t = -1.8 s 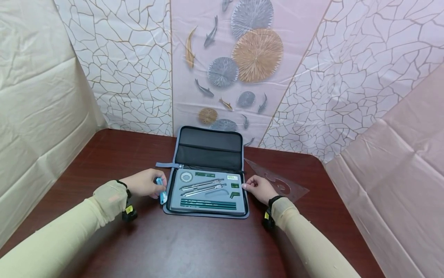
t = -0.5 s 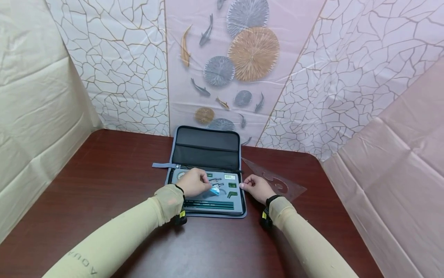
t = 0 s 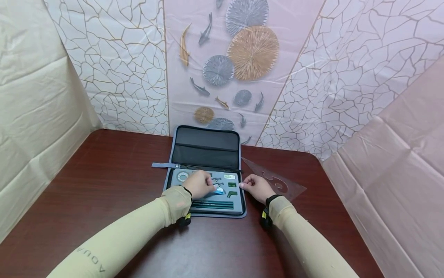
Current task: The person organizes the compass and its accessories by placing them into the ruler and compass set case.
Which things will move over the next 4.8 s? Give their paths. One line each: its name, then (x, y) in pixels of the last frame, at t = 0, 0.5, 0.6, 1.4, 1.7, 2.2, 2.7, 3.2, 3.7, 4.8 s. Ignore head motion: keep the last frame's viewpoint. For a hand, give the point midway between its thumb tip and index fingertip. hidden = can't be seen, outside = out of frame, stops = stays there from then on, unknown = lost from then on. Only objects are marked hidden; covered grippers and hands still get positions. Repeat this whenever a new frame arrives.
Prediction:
blue utility knife: (218, 191) (219, 193) (219, 193) (199, 205) stops
blue zippered compass set case: (206, 170) (206, 170) (206, 170) (206, 170) (204, 174) (199, 179) (195, 185) (187, 191) stops
transparent triangular set square: (279, 183) (279, 183) (279, 183) (279, 183) (279, 183) (279, 183) (279, 183) (269, 178) (274, 182) (272, 181)
left hand: (217, 188) (218, 191) (218, 191) (178, 167) (172, 173) (166, 181) (165, 187) (171, 174) stops

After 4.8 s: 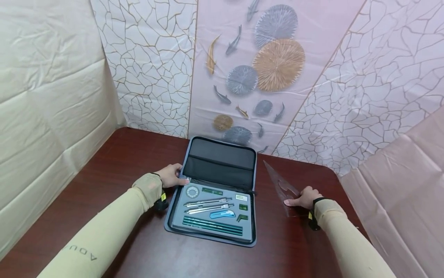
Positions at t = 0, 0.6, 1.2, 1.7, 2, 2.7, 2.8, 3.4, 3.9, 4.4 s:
transparent triangular set square: (287, 191) (279, 187) (282, 190) (288, 190) (291, 176) (239, 155) (237, 153) (233, 159) (232, 160) (229, 164)
right hand: (298, 199) (283, 187) (286, 185) (294, 180) (291, 160) (242, 143) (240, 143) (234, 148) (235, 148) (232, 153)

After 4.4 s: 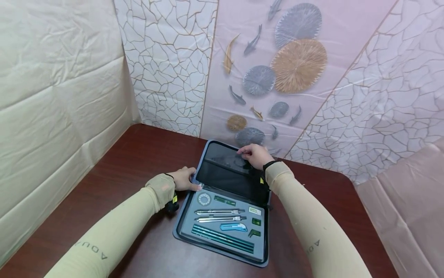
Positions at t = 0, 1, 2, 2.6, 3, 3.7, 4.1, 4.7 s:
blue zippered compass set case: (228, 202) (228, 202) (228, 202) (228, 202) (230, 203) (236, 204) (237, 200) (240, 190)
transparent triangular set square: (241, 165) (242, 176) (247, 178) (259, 179) stops
left hand: (203, 183) (203, 183) (203, 183) (203, 184) (203, 184) (204, 182) (205, 180) (207, 170)
right hand: (244, 155) (255, 152) (273, 161) (275, 163) (275, 163) (274, 193) (274, 189) (274, 179)

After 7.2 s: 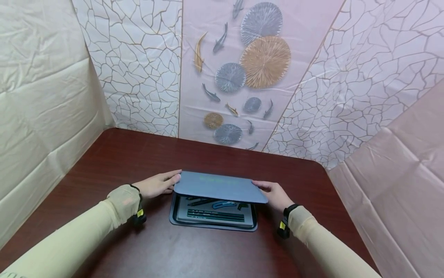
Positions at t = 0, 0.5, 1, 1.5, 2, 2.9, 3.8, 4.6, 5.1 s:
blue zippered compass set case: (217, 198) (216, 199) (215, 200) (210, 191) stops
left hand: (186, 174) (188, 182) (187, 183) (183, 176) (181, 176) (183, 176) (183, 176) (184, 178) (185, 181)
right hand: (257, 185) (258, 188) (255, 190) (250, 181) (254, 178) (252, 177) (257, 187) (254, 190) (256, 196)

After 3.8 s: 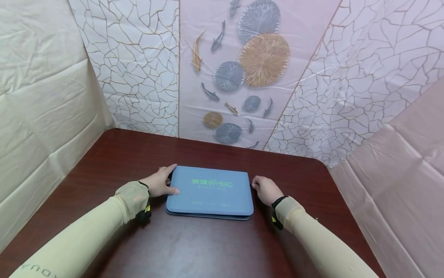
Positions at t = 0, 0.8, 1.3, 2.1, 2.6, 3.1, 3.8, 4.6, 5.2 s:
right hand: (257, 186) (255, 189) (256, 195) (259, 213) (255, 224) (244, 226) (223, 224) (202, 224) (201, 223)

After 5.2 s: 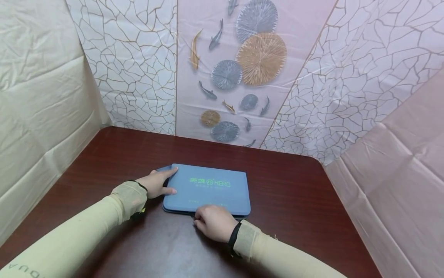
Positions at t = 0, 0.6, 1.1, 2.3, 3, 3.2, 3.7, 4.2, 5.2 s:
left hand: (182, 178) (183, 184) (195, 199) (192, 197) (192, 198) (192, 198) (190, 197) (182, 197) (176, 196)
right hand: (199, 221) (244, 195) stops

